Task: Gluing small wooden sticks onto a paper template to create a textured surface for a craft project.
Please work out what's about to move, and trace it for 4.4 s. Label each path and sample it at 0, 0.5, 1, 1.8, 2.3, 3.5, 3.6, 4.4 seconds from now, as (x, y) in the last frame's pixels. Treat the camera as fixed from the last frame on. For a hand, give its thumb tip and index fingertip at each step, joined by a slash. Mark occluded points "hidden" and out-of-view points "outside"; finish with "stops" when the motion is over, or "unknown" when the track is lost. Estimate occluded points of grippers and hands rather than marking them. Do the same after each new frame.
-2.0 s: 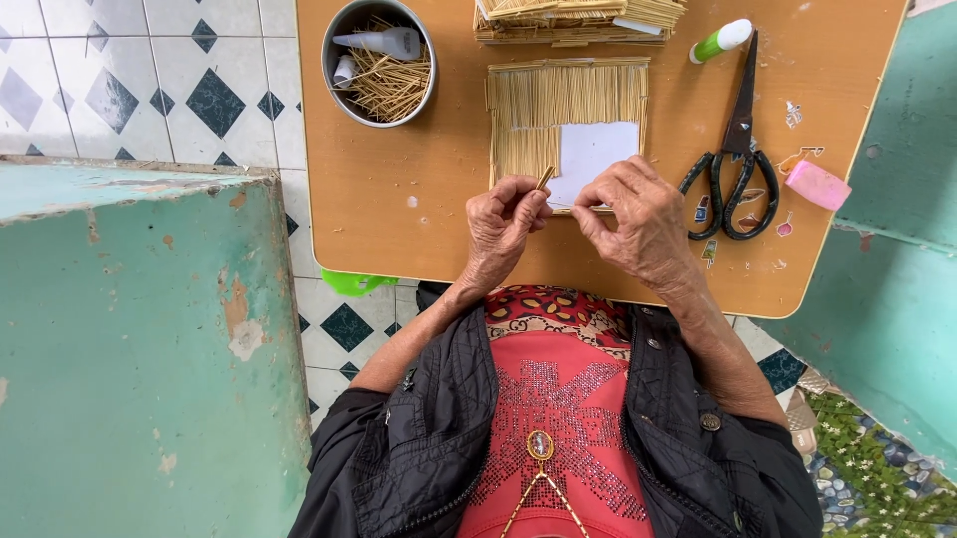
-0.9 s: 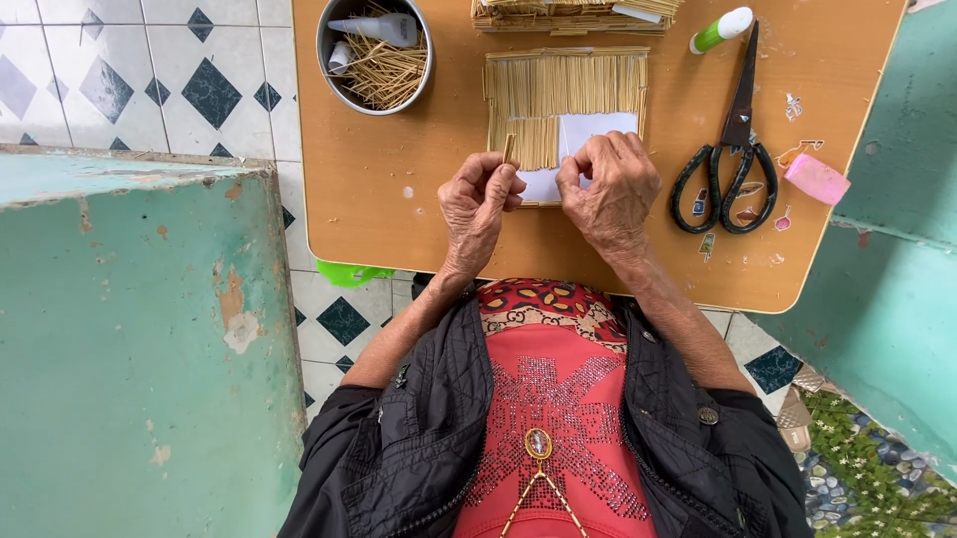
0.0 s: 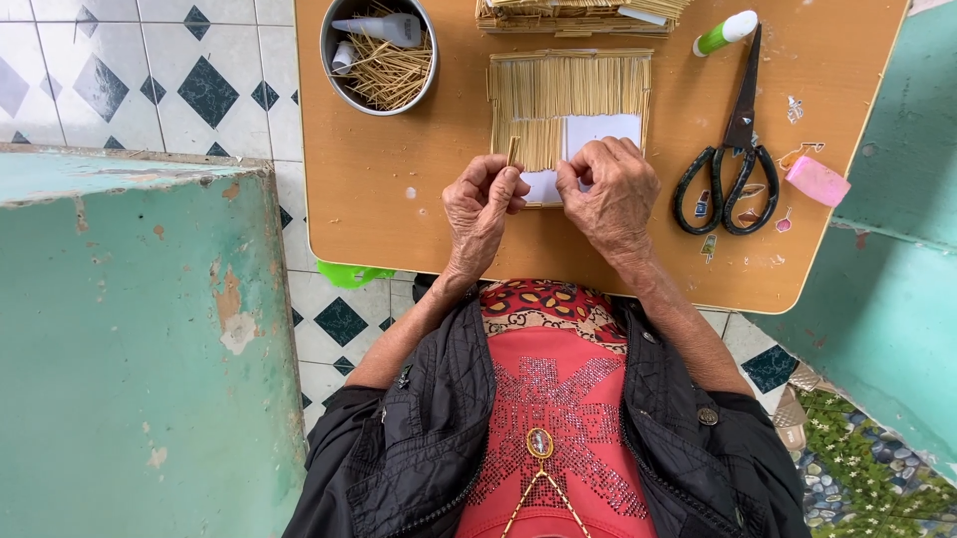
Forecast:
small bunch of wooden sticks: (511, 154) (514, 156) (512, 157) (515, 158) (516, 158) (555, 179) (555, 178) (556, 166)
thin wooden stick: hidden hidden hidden hidden hidden (561, 171) (559, 170) (580, 158)
left hand: (512, 167)/(518, 168) (514, 168)/(520, 169) (514, 168)/(520, 169) (515, 170)/(521, 171) (517, 171)/(522, 170) (558, 184)/(562, 185) stops
right hand: (565, 159)/(582, 180) (589, 150)/(574, 148) (578, 156)/(568, 141) (568, 155)/(567, 135) (584, 150)/(565, 149) (558, 169)/(562, 172) (555, 167)/(562, 170) (577, 150)/(575, 158)

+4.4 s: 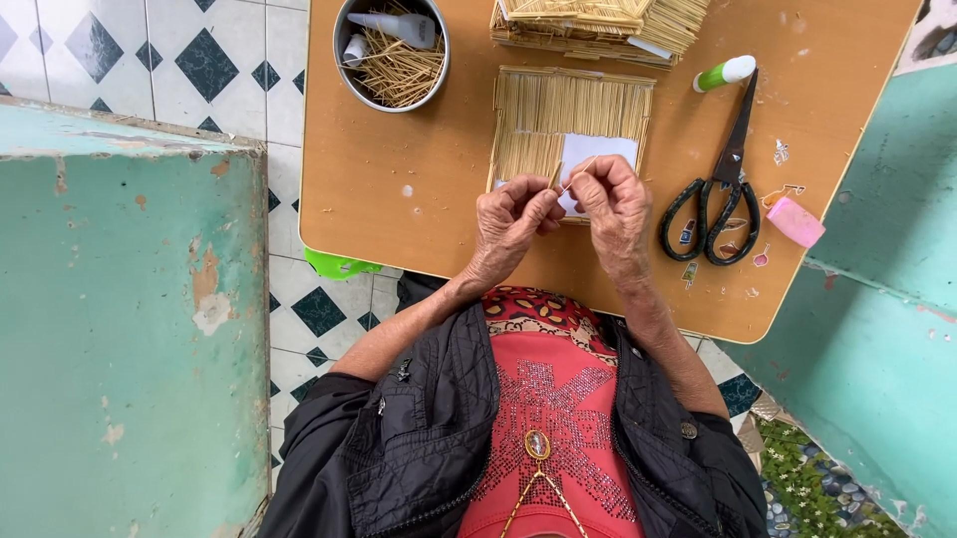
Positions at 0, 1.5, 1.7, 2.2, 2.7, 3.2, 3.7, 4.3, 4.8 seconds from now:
small bunch of wooden sticks: (553, 179) (525, 165) (526, 165) (525, 165) (526, 166) (526, 166) (525, 165) (532, 172) (559, 197)
thin wooden stick: (577, 175) (565, 151) stops
left hand: (552, 191)/(558, 194) (527, 178)/(534, 178) (527, 178)/(535, 178) (528, 179)/(535, 180) (527, 180)/(534, 180) (525, 180)/(535, 180) (526, 180)/(535, 180) (533, 185)/(542, 186) (560, 206)/(567, 207)
right hand: (575, 167)/(573, 174) (563, 159)/(573, 150) (583, 152)/(577, 150) (576, 159)/(564, 152) (565, 164)/(566, 150) (565, 159)/(568, 151) (563, 160)/(565, 154) (568, 177)/(561, 175) (564, 183)/(571, 188)

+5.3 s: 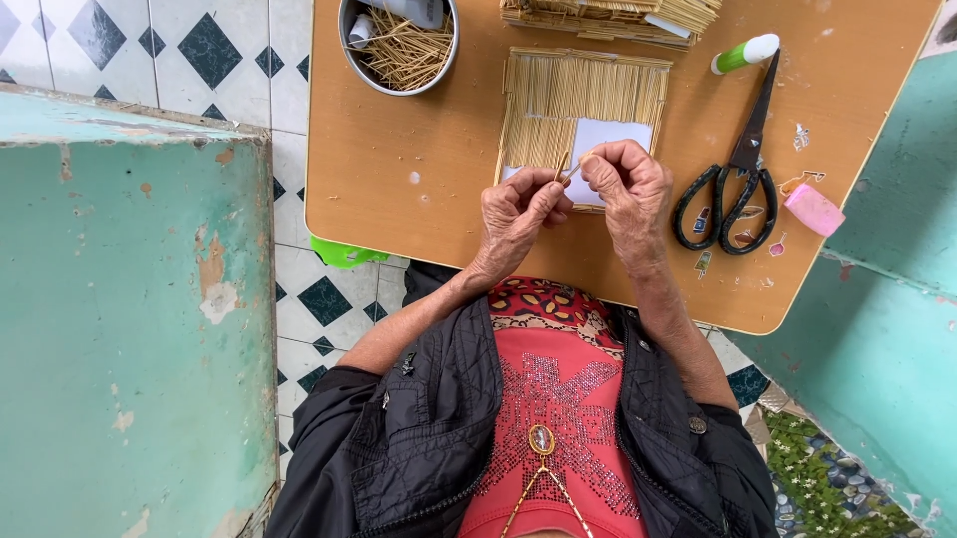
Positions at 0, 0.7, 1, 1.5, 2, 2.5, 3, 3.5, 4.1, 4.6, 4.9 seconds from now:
small bunch of wooden sticks: (561, 169) (547, 159) (533, 154) (529, 154) (529, 153) (531, 155) (532, 154) (531, 154) (531, 156) (533, 155) (548, 167)
thin wooden stick: (577, 167) (601, 146) (606, 145) (578, 138) stops
left hand: (558, 182)/(566, 182) (546, 172)/(555, 174) (534, 167)/(541, 169) (532, 167)/(540, 167) (531, 168)/(539, 168) (533, 168)/(540, 168) (533, 168)/(541, 168) (534, 168)/(541, 168) (533, 169)/(540, 169) (534, 170)/(543, 170) (549, 178)/(555, 178)
right hand: (584, 154)/(587, 163) (598, 144)/(596, 155) (599, 143)/(601, 133) (579, 151)/(598, 128) (576, 145)/(590, 131) (594, 141)/(585, 142) (592, 148)/(584, 142) (578, 151)/(581, 138) (578, 149)/(581, 138) (579, 151)/(573, 152) (565, 156)/(566, 158)

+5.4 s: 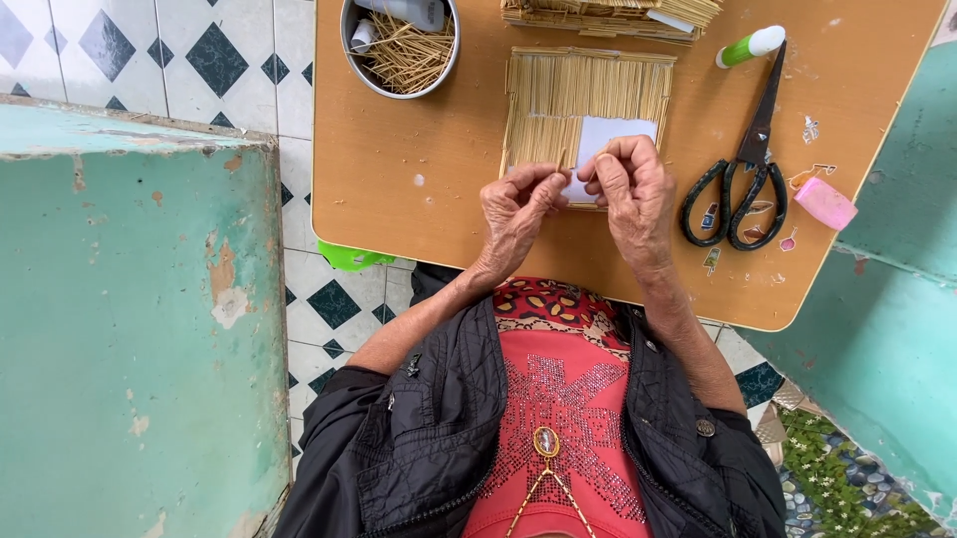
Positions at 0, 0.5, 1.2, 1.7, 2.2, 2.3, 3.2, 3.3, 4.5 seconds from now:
small bunch of wooden sticks: (561, 163) (542, 149) (531, 139) stops
thin wooden stick: (586, 163) (556, 178) (591, 153) (582, 140) stops
left hand: (562, 173)/(567, 173) (545, 158)/(549, 162) (533, 152)/(537, 151) (532, 155)/(536, 155) stops
right hand: (591, 153)/(585, 166) (557, 179)/(564, 187) (596, 166)/(606, 186) (586, 156)/(600, 176) (576, 156)/(595, 175) (576, 154)/(595, 175) (584, 133)/(594, 135) (586, 133)/(593, 135) (583, 164)/(583, 127)

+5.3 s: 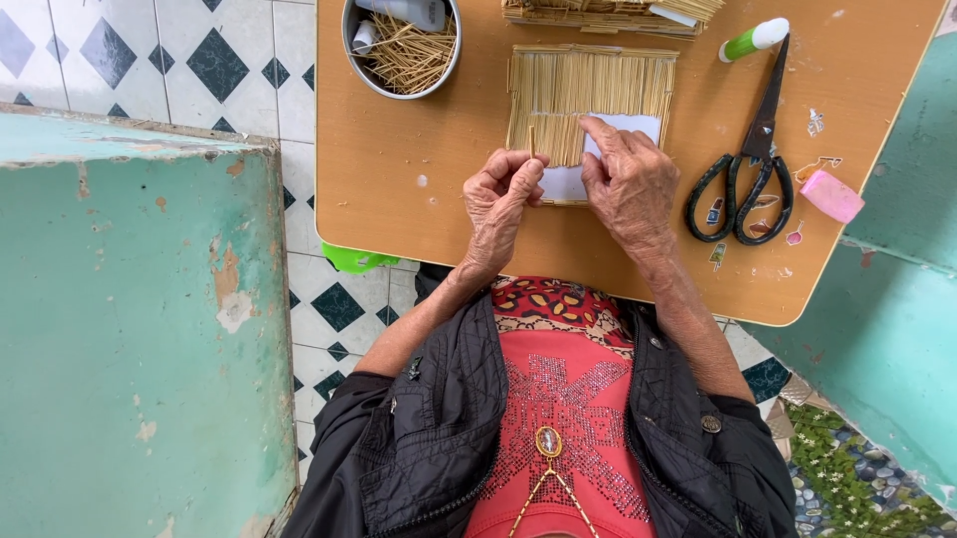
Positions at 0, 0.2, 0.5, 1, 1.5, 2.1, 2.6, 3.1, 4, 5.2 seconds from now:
small bunch of wooden sticks: (532, 143) (534, 144) (534, 143) (534, 143) (533, 143) (529, 142) (534, 137) (539, 131) (533, 125) (507, 123)
left hand: (538, 158)/(543, 157) (539, 158)/(544, 157) (539, 157)/(545, 157) (539, 158)/(544, 157) (538, 158)/(544, 158) (536, 156)/(542, 156) (542, 152)/(547, 152) (546, 143)/(552, 144) (542, 141)/(548, 141) (518, 140)/(525, 140)
right hand: (584, 152)/(582, 120) (584, 153)/(582, 121) (584, 153)/(583, 126) (586, 152)/(581, 130) (587, 144)/(581, 122) (575, 143)/(570, 123) (584, 156)/(580, 137) (582, 168)/(579, 147) (575, 178)/(573, 163) (563, 162)/(555, 125)

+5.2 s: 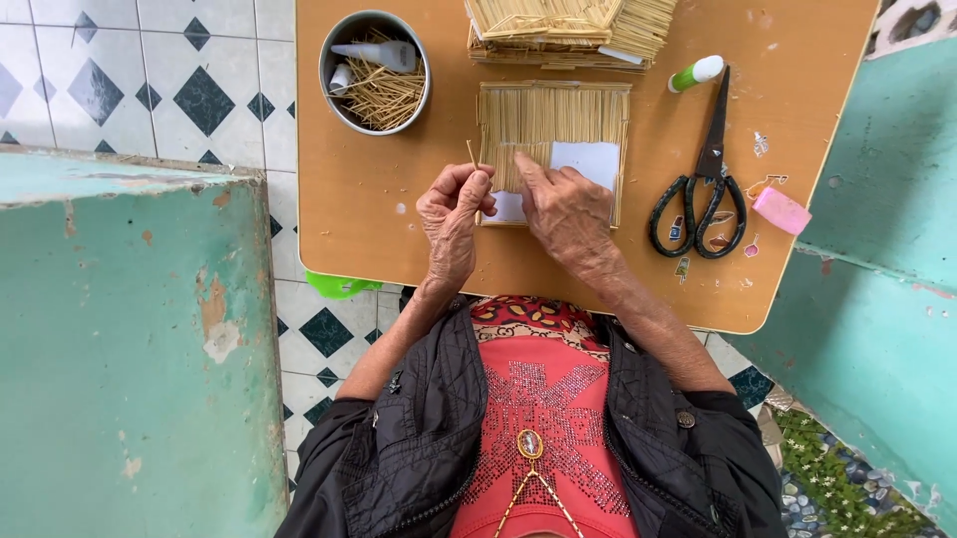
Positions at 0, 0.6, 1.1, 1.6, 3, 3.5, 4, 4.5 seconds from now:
small bunch of wooden sticks: (473, 155) (530, 188) (567, 196) (559, 190) (518, 167) (514, 167) (518, 167) (524, 168)
thin wooden stick: hidden hidden (571, 189) (568, 189) (549, 165) stops
left hand: (484, 171)/(490, 170) (532, 200)/(536, 199) (564, 205)/(563, 202) (551, 202)/(551, 205) (516, 181)/(514, 181) (514, 180)/(512, 179) (517, 180)/(514, 179) (519, 188)/(518, 188)
right hand: (530, 188)/(520, 155) (543, 179)/(532, 178) (575, 177)/(571, 174) (574, 176)/(582, 176) (549, 181)/(566, 200) (545, 180)/(564, 198) (563, 182)/(551, 175) (548, 181)/(548, 173)

